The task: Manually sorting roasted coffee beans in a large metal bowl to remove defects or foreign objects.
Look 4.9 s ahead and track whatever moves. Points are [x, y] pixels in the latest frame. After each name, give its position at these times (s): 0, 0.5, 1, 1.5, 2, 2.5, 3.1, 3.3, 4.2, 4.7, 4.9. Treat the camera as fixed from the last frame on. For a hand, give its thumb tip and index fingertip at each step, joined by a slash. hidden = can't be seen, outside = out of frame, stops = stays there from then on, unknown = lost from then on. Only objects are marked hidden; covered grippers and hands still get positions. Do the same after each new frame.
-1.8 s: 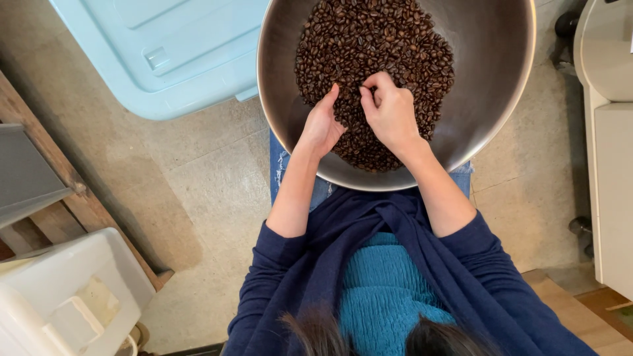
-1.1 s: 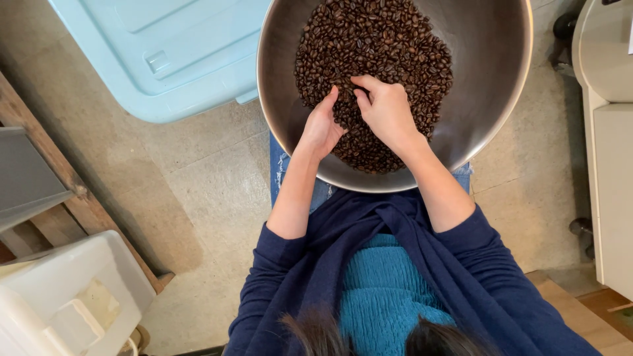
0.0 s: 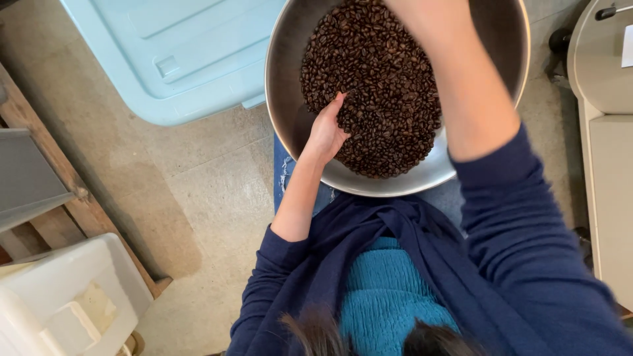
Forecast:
left hand: [339, 99]/[348, 95] [350, 111]/[344, 90] [335, 57]/[321, 50] [331, 74]/[352, 74] [329, 81]/[346, 77] [329, 74]/[337, 79] [330, 76]/[337, 80] [330, 76]/[339, 80] [328, 84]/[344, 79] [327, 81]/[342, 81] [327, 79]/[342, 80]

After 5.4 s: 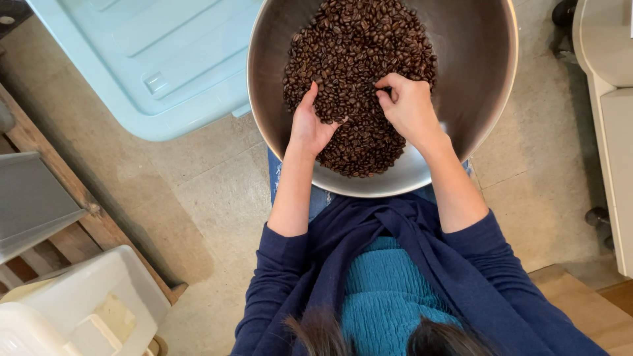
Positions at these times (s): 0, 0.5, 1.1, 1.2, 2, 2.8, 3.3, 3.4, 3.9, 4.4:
left hand: [313, 81]/[331, 80] [314, 81]/[330, 80] [315, 81]/[331, 78] [314, 81]/[330, 78] [311, 83]/[331, 78] [314, 82]/[335, 76] [316, 83]/[337, 79] [316, 87]/[337, 83] [316, 90]/[336, 83] [324, 98]/[337, 88]
right hand: [384, 95]/[378, 89] [377, 96]/[371, 90] [378, 86]/[372, 88] [387, 85]/[377, 90] [360, 101]/[348, 92] [355, 101]/[352, 97] [335, 113]/[325, 109] [333, 114]/[323, 108] [343, 107]/[337, 111] [366, 80]/[353, 84]

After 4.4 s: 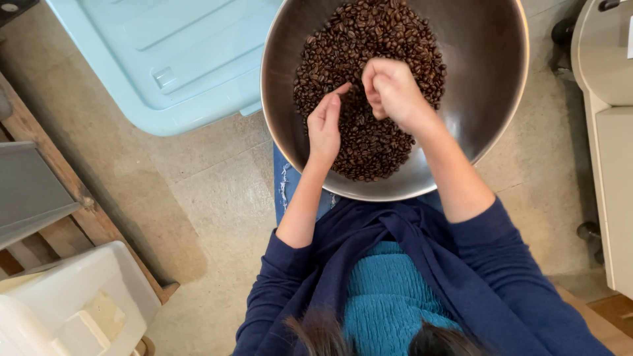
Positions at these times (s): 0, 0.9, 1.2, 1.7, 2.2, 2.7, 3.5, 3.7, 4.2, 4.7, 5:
left hand: [335, 100]/[347, 90] [338, 105]/[342, 98] [337, 104]/[341, 98] [321, 103]/[321, 84] [315, 78]/[317, 71] [310, 78]/[323, 64] [310, 79]/[320, 67] [308, 76]/[321, 64] [311, 81]/[328, 66] [308, 82]/[328, 68] [305, 81]/[325, 71]
right hand: [378, 84]/[365, 86] [356, 55]/[354, 39] [357, 53]/[357, 46] outside [370, 51]/[382, 35] [363, 65]/[357, 46] [351, 104]/[347, 96] [371, 122]/[364, 113] [404, 104]/[402, 92] [366, 71]/[366, 64] [382, 63]/[373, 55]

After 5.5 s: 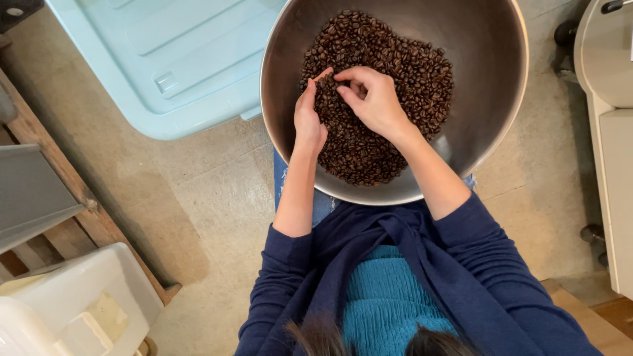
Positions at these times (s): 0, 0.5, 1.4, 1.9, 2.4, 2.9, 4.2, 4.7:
left hand: [308, 82]/[331, 70] [308, 80]/[331, 69] [313, 106]/[315, 86] [312, 137]/[297, 118] [328, 144]/[302, 135] [322, 79]/[321, 88] [315, 87]/[321, 97] [315, 84]/[323, 96]
right hand: [345, 89]/[339, 80] [345, 81]/[343, 79] [405, 112]/[394, 108] [354, 141]/[345, 133] [370, 135]/[365, 143] [420, 124]/[405, 126] [394, 92]/[385, 94] [394, 99]/[382, 98]

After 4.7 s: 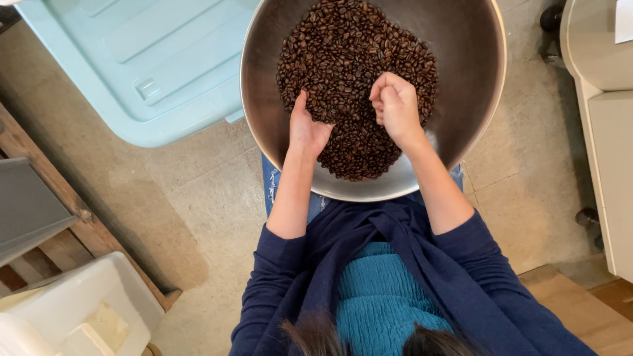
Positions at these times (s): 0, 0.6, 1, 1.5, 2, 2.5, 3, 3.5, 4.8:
left hand: [302, 84]/[311, 95] [305, 91]/[317, 93] [304, 88]/[316, 88] [305, 87]/[314, 82] [304, 88]/[309, 81] [296, 91]/[303, 87] [292, 92]/[303, 91] [292, 90]/[302, 92] [306, 84]/[306, 86]
right hand: [381, 95]/[369, 94] [360, 75]/[356, 79] [380, 90]/[371, 94] [363, 99]/[355, 96] [371, 93]/[362, 89] [305, 85]/[300, 78] [299, 87]/[297, 81] [298, 89]/[295, 82] [343, 2]/outside

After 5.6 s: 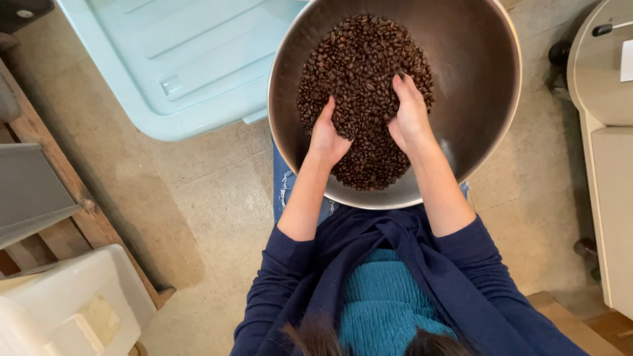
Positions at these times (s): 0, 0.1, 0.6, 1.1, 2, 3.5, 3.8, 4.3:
left hand: [333, 94]/[350, 89] [330, 94]/[348, 89] [330, 98]/[344, 93] [330, 98]/[335, 91] [330, 100]/[336, 91] [329, 99]/[335, 91] [326, 95]/[342, 87] [326, 94]/[336, 87]
right hand: [393, 68]/[404, 68] [400, 61]/[401, 58] [397, 90]/[393, 71] [381, 104]/[380, 96] [403, 102]/[389, 86] [391, 97]/[385, 98] [423, 103]/[414, 90] [387, 129]/[380, 122]

